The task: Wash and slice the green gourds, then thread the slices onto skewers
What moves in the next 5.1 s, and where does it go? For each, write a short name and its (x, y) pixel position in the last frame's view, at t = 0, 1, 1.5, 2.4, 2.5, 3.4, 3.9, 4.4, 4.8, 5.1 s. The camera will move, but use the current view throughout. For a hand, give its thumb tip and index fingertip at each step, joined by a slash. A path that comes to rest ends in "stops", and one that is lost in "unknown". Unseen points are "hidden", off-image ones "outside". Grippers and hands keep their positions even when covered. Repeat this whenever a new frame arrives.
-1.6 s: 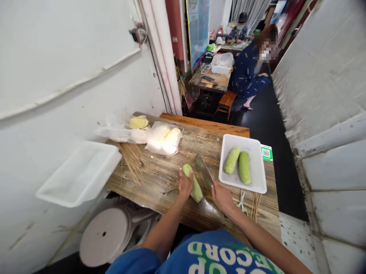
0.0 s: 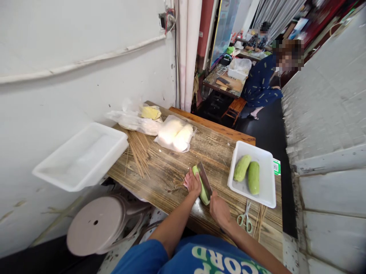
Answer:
green gourd: (201, 186) (202, 186) (201, 184) (200, 185) (201, 186) (201, 186) (198, 189) (194, 184) (187, 190) (190, 187)
kitchen cleaver: (205, 180) (206, 178) (204, 175) (205, 181) (205, 182) (204, 185) (213, 197) (215, 199) (218, 202) (227, 202)
left hand: (196, 173)/(190, 168) (197, 172)/(192, 168) (197, 173)/(193, 168) (197, 172)/(192, 168) (197, 172)/(192, 168) (195, 172)/(190, 168) (195, 175)/(187, 167) (190, 182)/(189, 169) (187, 188)/(191, 177) (201, 185)/(212, 181)
right hand: (213, 200)/(212, 198) (213, 197)/(212, 195) (211, 193)/(210, 188) unknown

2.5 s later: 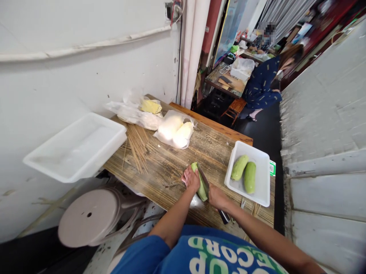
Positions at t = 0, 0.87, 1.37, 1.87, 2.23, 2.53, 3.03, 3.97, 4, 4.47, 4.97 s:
green gourd: (199, 183) (200, 183) (197, 187) (193, 180) (186, 187) (189, 184) (189, 184) (194, 187) stops
gourd half with pale flesh: hidden hidden (207, 177) (207, 177) (207, 177) (206, 178) (205, 158) (201, 155) stops
kitchen cleaver: (204, 180) (201, 182) (210, 194) (212, 196) (215, 200) (223, 200) (216, 195) (202, 186) stops
left hand: (196, 169)/(191, 165) (193, 169)/(188, 165) (194, 172)/(185, 164) (188, 179)/(187, 165) (185, 185)/(190, 173) (198, 182)/(210, 178) (201, 163)/(206, 155) (194, 189)/(196, 189) stops
right hand: (210, 195)/(208, 191) (208, 204)/(207, 199) (222, 213)/(218, 207) (223, 212)/(220, 209) (226, 217)/(223, 215) (232, 220)/(228, 217) unknown

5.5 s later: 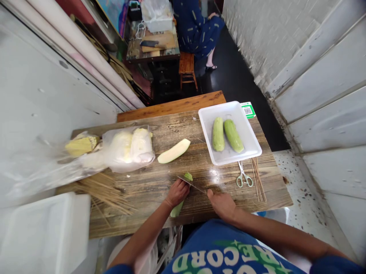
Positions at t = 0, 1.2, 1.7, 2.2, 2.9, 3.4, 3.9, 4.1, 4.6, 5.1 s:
kitchen cleaver: (191, 184) (190, 188) (191, 186) (187, 190) (188, 189) (185, 191) (185, 191) (187, 191) (184, 194) (185, 194)
left hand: (188, 188)/(190, 187) (185, 190)/(188, 188) (185, 190)/(189, 187) (183, 193)/(188, 189) (183, 194)/(187, 189) (183, 194)/(185, 193) (183, 194)/(185, 193) (182, 194)/(186, 192) (181, 196)/(183, 196) (181, 197)/(184, 194)
right hand: (214, 198)/(212, 197) (212, 199)/(210, 199) (211, 199)/(209, 198) (211, 203)/(208, 202) (208, 201)/(207, 200) (207, 204)/(205, 204) (207, 203)/(204, 202) (207, 201)/(205, 200) (206, 206)/(204, 205) (206, 204)/(204, 204)

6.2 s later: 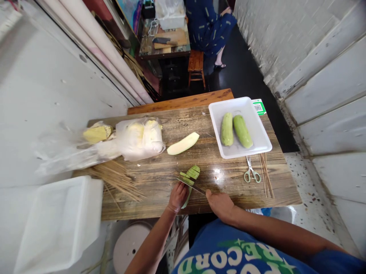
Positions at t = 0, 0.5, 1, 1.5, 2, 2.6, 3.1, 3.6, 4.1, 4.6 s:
kitchen cleaver: (191, 186) (190, 184) (191, 187) (201, 177) (194, 188) (193, 188) (192, 188) (190, 191) (190, 190) hidden
left hand: (187, 190)/(190, 187) (187, 190)/(190, 185) (186, 190)/(188, 187) (182, 178)/(185, 172) (188, 193)/(191, 189) (188, 192)/(190, 190) (188, 192)/(191, 187) (187, 193)/(188, 195) (186, 194)/(190, 191) (185, 197)/(189, 193)
right hand: (212, 198)/(210, 198) (211, 195)/(209, 194) (212, 200)/(210, 200) (224, 192)/(218, 188) (216, 200)/(212, 199) unknown

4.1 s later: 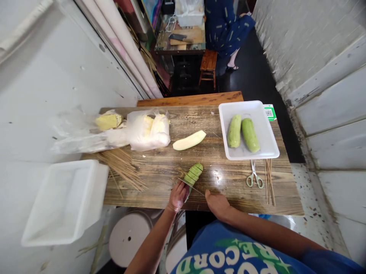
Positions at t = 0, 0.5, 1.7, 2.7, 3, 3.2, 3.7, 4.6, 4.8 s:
kitchen cleaver: (192, 186) hidden (189, 192) (191, 190) (189, 194) (189, 194) (190, 191) (189, 195) (189, 194)
left hand: (187, 190)/(191, 187) (186, 192)/(190, 189) (185, 195)/(189, 191) (184, 197)/(189, 190) (185, 198)/(189, 193) (185, 199)/(189, 193) (184, 198)/(189, 192) (183, 202)/(188, 195) (184, 202)/(187, 195)

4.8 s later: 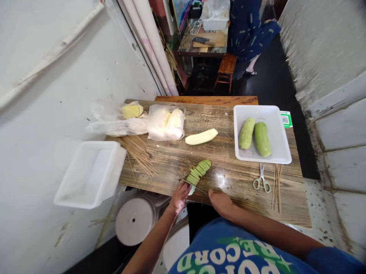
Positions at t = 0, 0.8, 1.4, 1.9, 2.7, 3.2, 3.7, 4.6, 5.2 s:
left hand: (189, 193)/(193, 187) (188, 194)/(193, 189) (188, 196)/(193, 190) (188, 196)/(193, 190) (188, 196)/(193, 191) (185, 184)/(187, 185) (181, 180)/(183, 179) (189, 197)/(193, 193) unknown

